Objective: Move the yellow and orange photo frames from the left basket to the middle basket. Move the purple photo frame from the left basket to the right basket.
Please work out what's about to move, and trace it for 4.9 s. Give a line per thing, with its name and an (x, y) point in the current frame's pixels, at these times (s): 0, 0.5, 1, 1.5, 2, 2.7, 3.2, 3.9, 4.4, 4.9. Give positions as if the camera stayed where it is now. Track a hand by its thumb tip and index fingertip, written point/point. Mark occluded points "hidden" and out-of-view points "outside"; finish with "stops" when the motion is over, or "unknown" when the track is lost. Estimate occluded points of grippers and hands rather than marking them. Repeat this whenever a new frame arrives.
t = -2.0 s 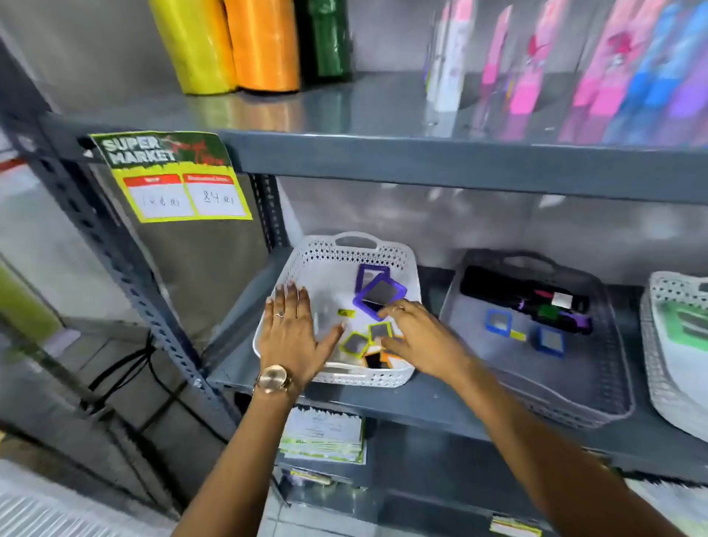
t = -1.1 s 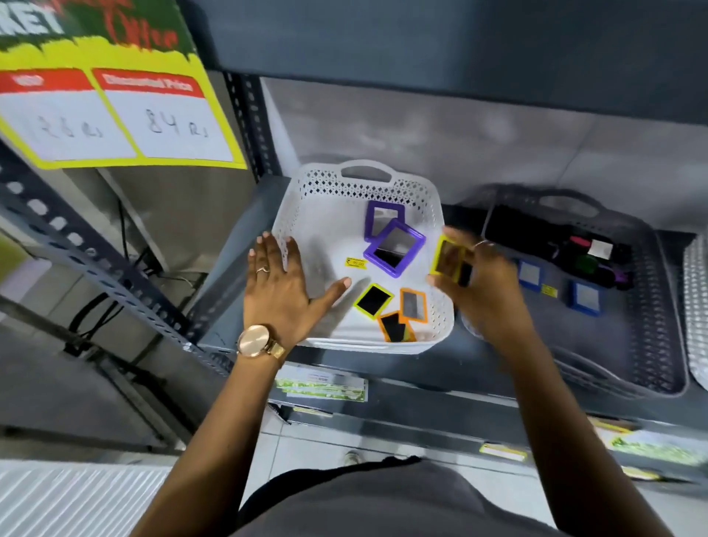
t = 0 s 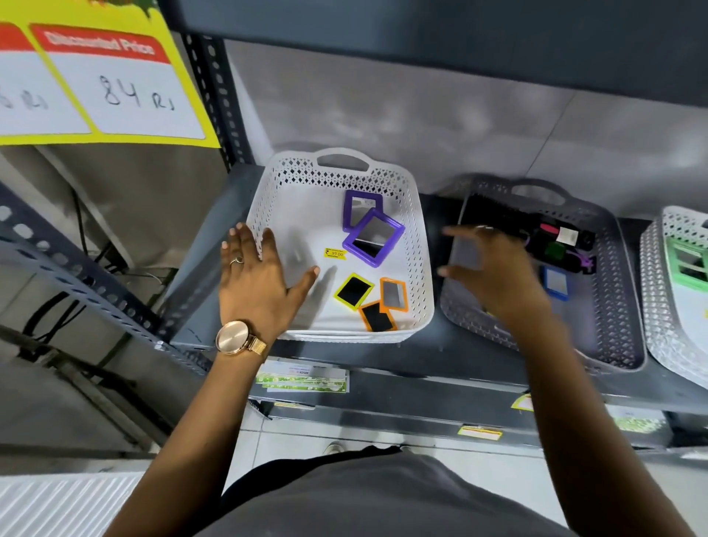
small yellow photo frame: (354, 291) (342, 287) (500, 270) (495, 302) (502, 305) stops
small orange photo frame: (394, 295) (394, 295) (394, 295) (394, 295) (394, 295) (384, 279) (553, 311) (553, 324) stops
small orange photo frame: (377, 318) (377, 318) (377, 318) (377, 318) (377, 318) (377, 318) (377, 318) (377, 318) (374, 298) (550, 287)
right hand: (441, 273)/(445, 231) (342, 302)/(352, 289) (500, 292)/(502, 277) (503, 314)/(502, 281) (387, 319)/(382, 271) (383, 302)/(377, 256) (554, 315)/(545, 296) (402, 315)/(374, 269) (378, 314)/(360, 278) (545, 310)/(540, 296)

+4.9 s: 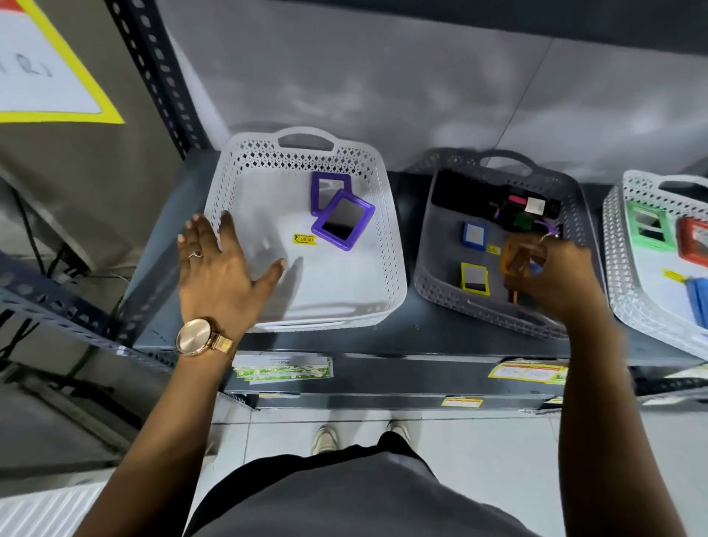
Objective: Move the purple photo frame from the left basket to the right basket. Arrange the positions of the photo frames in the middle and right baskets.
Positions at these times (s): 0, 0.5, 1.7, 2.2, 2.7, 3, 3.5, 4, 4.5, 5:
small orange photo frame: (519, 258) (526, 296) (516, 289) stops
purple photo frame: (343, 219) (343, 219) (479, 183) (707, 269) (685, 286) hidden hidden hidden outside outside
purple photo frame: (330, 190) (330, 190) (330, 190) (330, 190) (330, 190) (330, 190) (324, 195) (340, 144) (659, 207) (625, 284)
gray plastic basket: (507, 244) (507, 244) (507, 244) (507, 244) (507, 244) (512, 252) (523, 258) (527, 254) (528, 249) (517, 249)
left hand: (280, 259)/(220, 215) (279, 259)/(220, 215) (385, 246)/(347, 202) (474, 262)/(431, 224) (464, 266)/(419, 220) (469, 297)/(415, 234) (466, 303)/(427, 236) (477, 306)/(435, 235) (517, 316)/(472, 216) (512, 314)/(461, 218)
right hand: (515, 281)/(510, 267) (513, 283)/(511, 238) (451, 238)/(479, 148) (681, 312)/(679, 260) (655, 304)/(663, 236) (493, 206)/(475, 169) (341, 230)/(352, 211) (369, 189)/(369, 147) (700, 255)/outside (675, 328)/(670, 242)

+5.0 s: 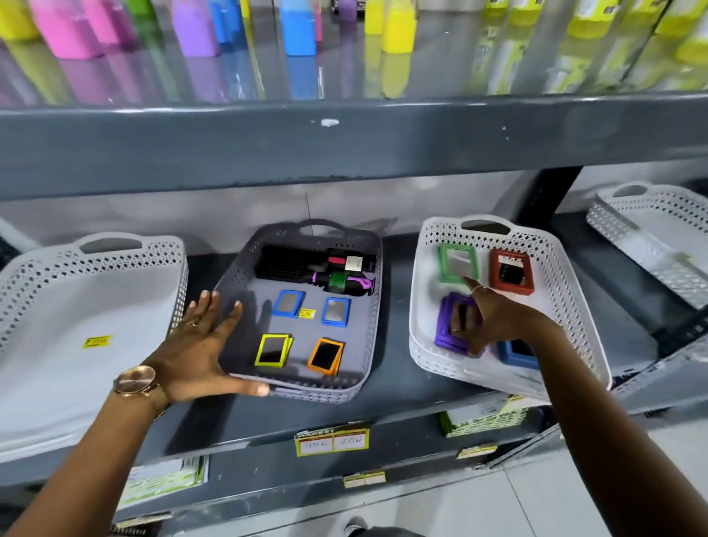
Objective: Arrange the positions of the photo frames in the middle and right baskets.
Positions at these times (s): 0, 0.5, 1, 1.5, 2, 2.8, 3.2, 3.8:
purple photo frame: (459, 321) (468, 322) (468, 322) (468, 322) (468, 322) (478, 325) (478, 324) (480, 314)
large blue photo frame: (518, 351) (518, 351) (518, 351) (518, 351) (518, 351) (526, 306) (532, 306) (539, 306)
white plastic basket: (503, 304) (503, 304) (503, 304) (509, 301) (506, 283) stops
left hand: (263, 386)/(235, 293) (303, 389)/(239, 307) (306, 385)/(246, 304) (460, 372)/(426, 275) (524, 356)/(438, 278) (498, 347)/(500, 281) (496, 344)/(491, 288) (494, 327)/(479, 260)
right hand: (471, 362)/(462, 277) (344, 335)/(365, 291) (364, 325)/(372, 287) (553, 327)/(579, 315) (566, 301)/(572, 274) (539, 346)/(501, 283) (545, 343)/(501, 282) (520, 329)/(507, 247)

